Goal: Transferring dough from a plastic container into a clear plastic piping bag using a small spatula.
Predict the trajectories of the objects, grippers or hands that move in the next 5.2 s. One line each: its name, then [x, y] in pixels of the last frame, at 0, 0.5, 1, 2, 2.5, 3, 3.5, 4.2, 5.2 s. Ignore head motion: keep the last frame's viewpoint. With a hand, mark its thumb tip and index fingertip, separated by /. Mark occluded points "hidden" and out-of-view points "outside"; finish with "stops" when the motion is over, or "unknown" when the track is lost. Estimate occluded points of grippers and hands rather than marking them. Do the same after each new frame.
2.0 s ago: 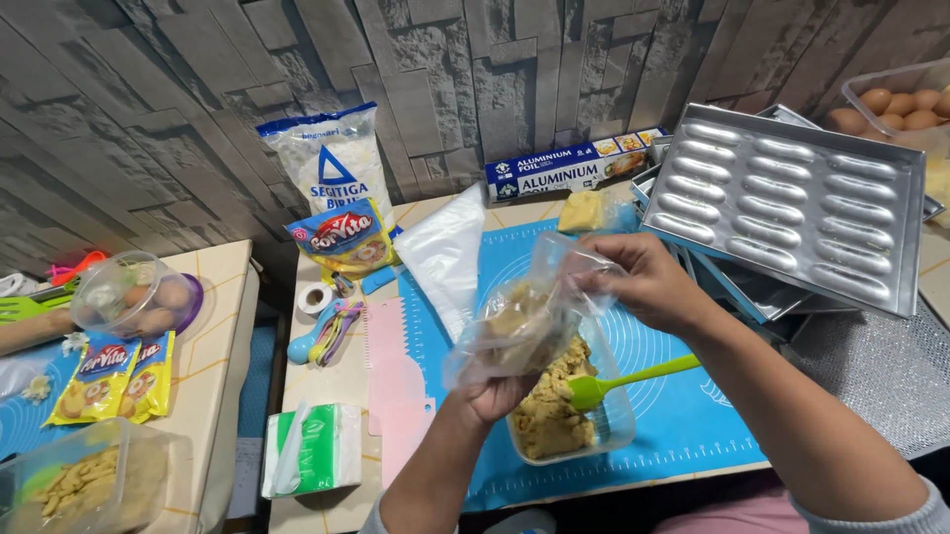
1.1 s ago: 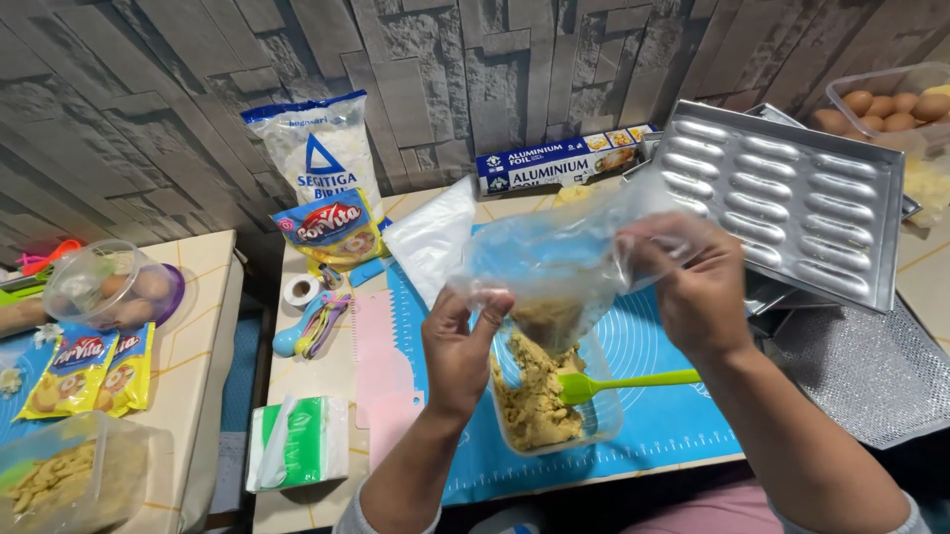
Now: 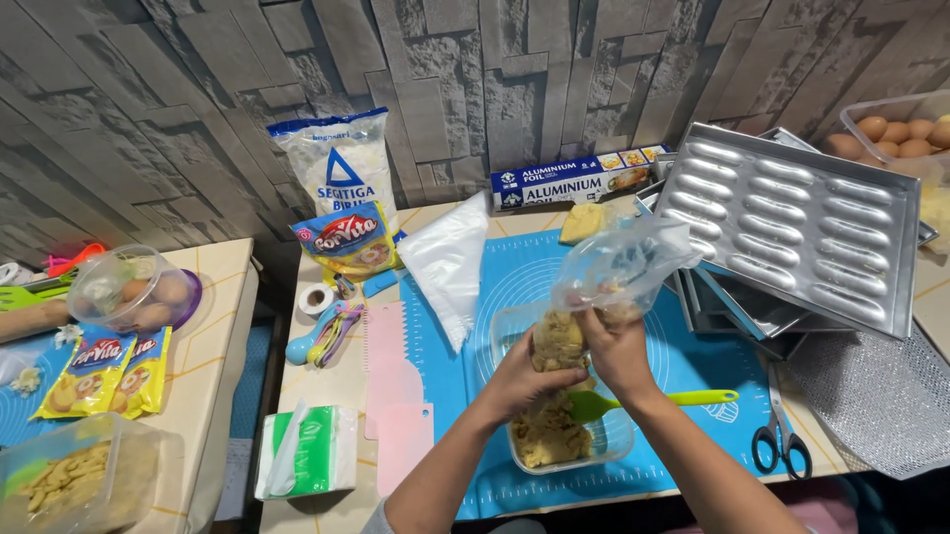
clear plastic piping bag with dough: [586, 304] [589, 328] [609, 335] [599, 297] [626, 340] [564, 313] [553, 342] [586, 353] [577, 391]
small lime-green spatula: [665, 399] [665, 399] [665, 399] [665, 399] [665, 399] [654, 384] [776, 396] [685, 369] [612, 399]
left hand: [586, 374]/[570, 326] [600, 387]/[585, 334] [601, 378]/[593, 358] [586, 381]/[571, 322] [586, 382]/[571, 332] [575, 375]/[556, 322] [537, 397]/[526, 355] [525, 393]/[519, 354] [551, 369]/[545, 327]
right hand: [561, 296]/[568, 293] [563, 345]/[563, 337] [562, 333]/[560, 320] [782, 262]/[713, 256] [632, 239]/[624, 200] [661, 395]/[656, 369] [862, 414]/[873, 398] [709, 422]/[722, 377] [639, 445]/[626, 429]

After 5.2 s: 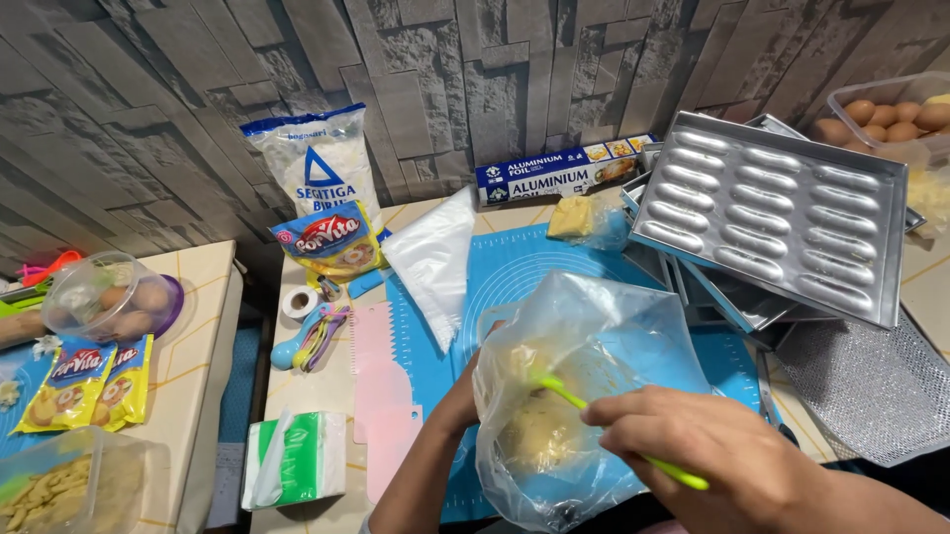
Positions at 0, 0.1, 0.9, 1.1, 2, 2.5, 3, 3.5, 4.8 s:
clear plastic piping bag with dough: [564, 393] [564, 390] [548, 335] [562, 303] [547, 346] [562, 342] [586, 336] [604, 314] [578, 317]
small lime-green spatula: [594, 412] [613, 444] [630, 364] [607, 326] [611, 378] [673, 349] [676, 270] [676, 224] [625, 299]
left hand: [538, 372]/[531, 328] [537, 373]/[531, 330] [543, 384]/[537, 332] [544, 380]/[538, 329] [512, 351]/[497, 312] [531, 345]/[513, 316] [535, 350]/[546, 335] [586, 378]/[548, 313] [589, 374]/[554, 324]
right hand: [622, 460]/[608, 445] [684, 505]/[653, 482] [641, 388]/[649, 347] [588, 399]/[593, 308] [636, 420]/[641, 380] [714, 367]/[723, 352] [698, 246]/[685, 238] [678, 191]/[675, 181] [683, 252]/[670, 261]

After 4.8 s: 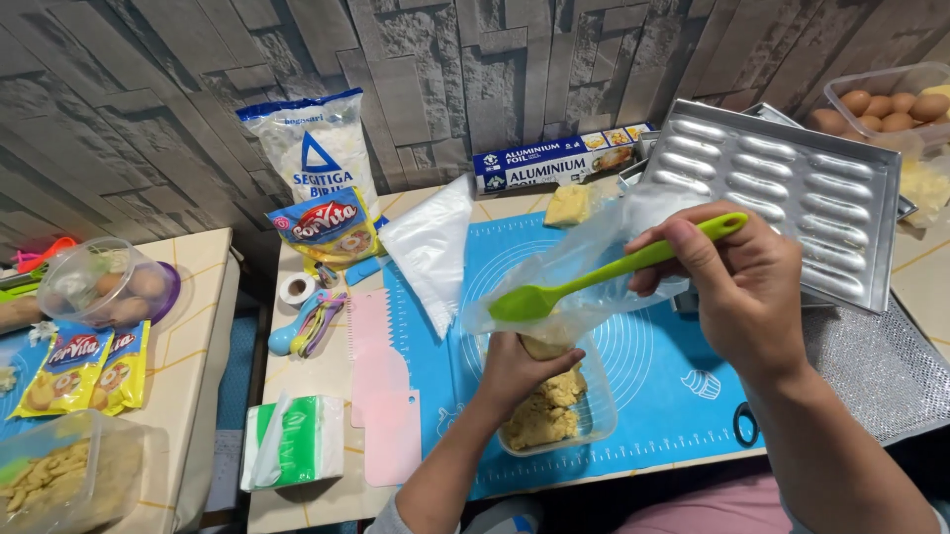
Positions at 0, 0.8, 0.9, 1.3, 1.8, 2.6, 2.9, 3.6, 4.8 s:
clear plastic piping bag with dough: [572, 297] [582, 353] [598, 290] [604, 279] [677, 257] [587, 367] [589, 364] [575, 377] [591, 310]
small lime-green spatula: [616, 268] [639, 404] [602, 368] [609, 363] [606, 312] [585, 386] [583, 391] [597, 408] [616, 340]
left hand: [583, 354]/[549, 307] [545, 348]/[508, 302] [563, 355]/[508, 295] [573, 342]/[521, 301] [585, 358]/[522, 291] [536, 347]/[518, 307] [523, 345]/[520, 315] [517, 331]/[531, 339] [568, 387]/[551, 331]
right hand: [674, 228]/[662, 237] [686, 491]/[667, 444] [626, 428]/[604, 402] [582, 366]/[598, 331] [553, 315]/[577, 329] [616, 450]/[597, 423] [607, 454]/[590, 429] [618, 466]/[605, 432] [643, 342]/[654, 317]

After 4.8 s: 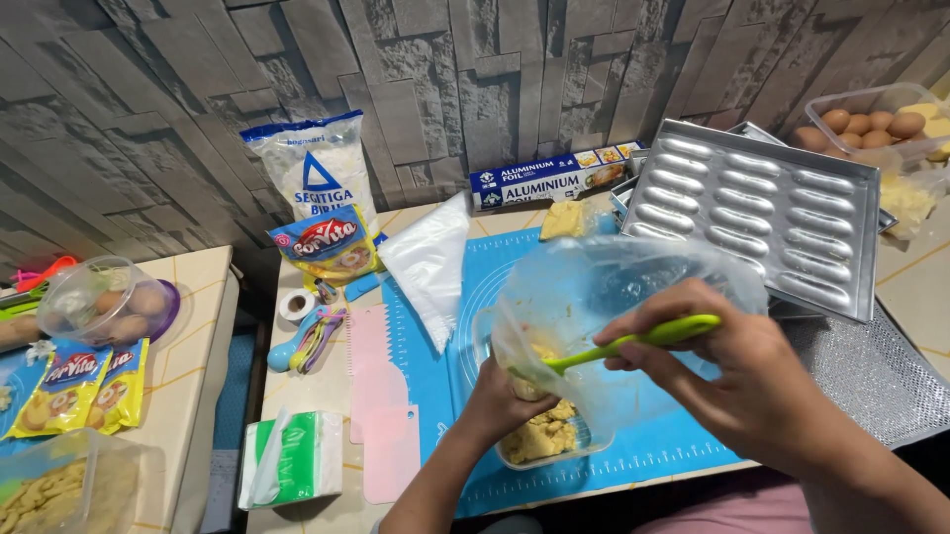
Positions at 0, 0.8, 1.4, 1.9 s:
clear plastic piping bag with dough: [586, 323] [563, 292] [485, 257] [644, 303]
small lime-green spatula: [609, 350] [680, 242] [598, 351] hidden
left hand: [565, 399]/[547, 344] [553, 367]/[539, 339] [534, 358]/[518, 331] [609, 407]/[567, 338]
right hand: [635, 352]/[645, 327] [729, 255]/[725, 234] [643, 328]/[708, 276] [616, 315]/[588, 318]

